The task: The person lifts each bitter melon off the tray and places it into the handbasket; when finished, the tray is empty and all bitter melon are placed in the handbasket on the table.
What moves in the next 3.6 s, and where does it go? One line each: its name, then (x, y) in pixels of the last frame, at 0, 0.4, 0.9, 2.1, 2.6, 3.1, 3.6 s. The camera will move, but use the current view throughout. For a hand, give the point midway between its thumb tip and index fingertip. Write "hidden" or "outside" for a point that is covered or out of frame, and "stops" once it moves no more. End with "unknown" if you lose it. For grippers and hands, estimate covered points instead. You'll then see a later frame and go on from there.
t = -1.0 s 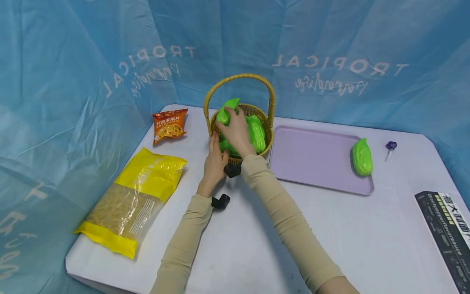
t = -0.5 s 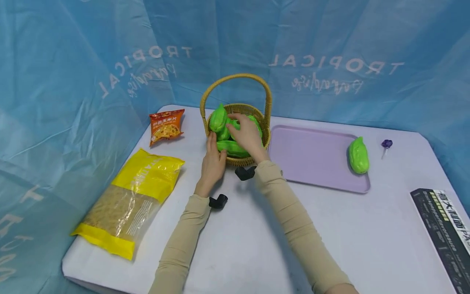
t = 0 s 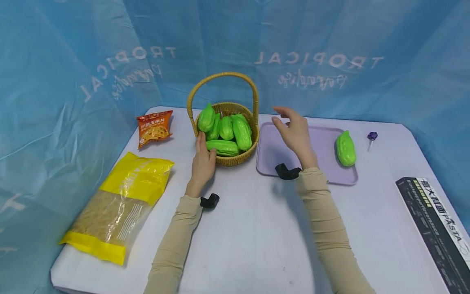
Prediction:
green bitter melon: (346, 149) (346, 149) (346, 144) (332, 141) (313, 128) (271, 122) (229, 119)
right hand: (267, 113) (312, 117) (337, 136) (328, 138) (314, 126) (272, 122) (224, 120)

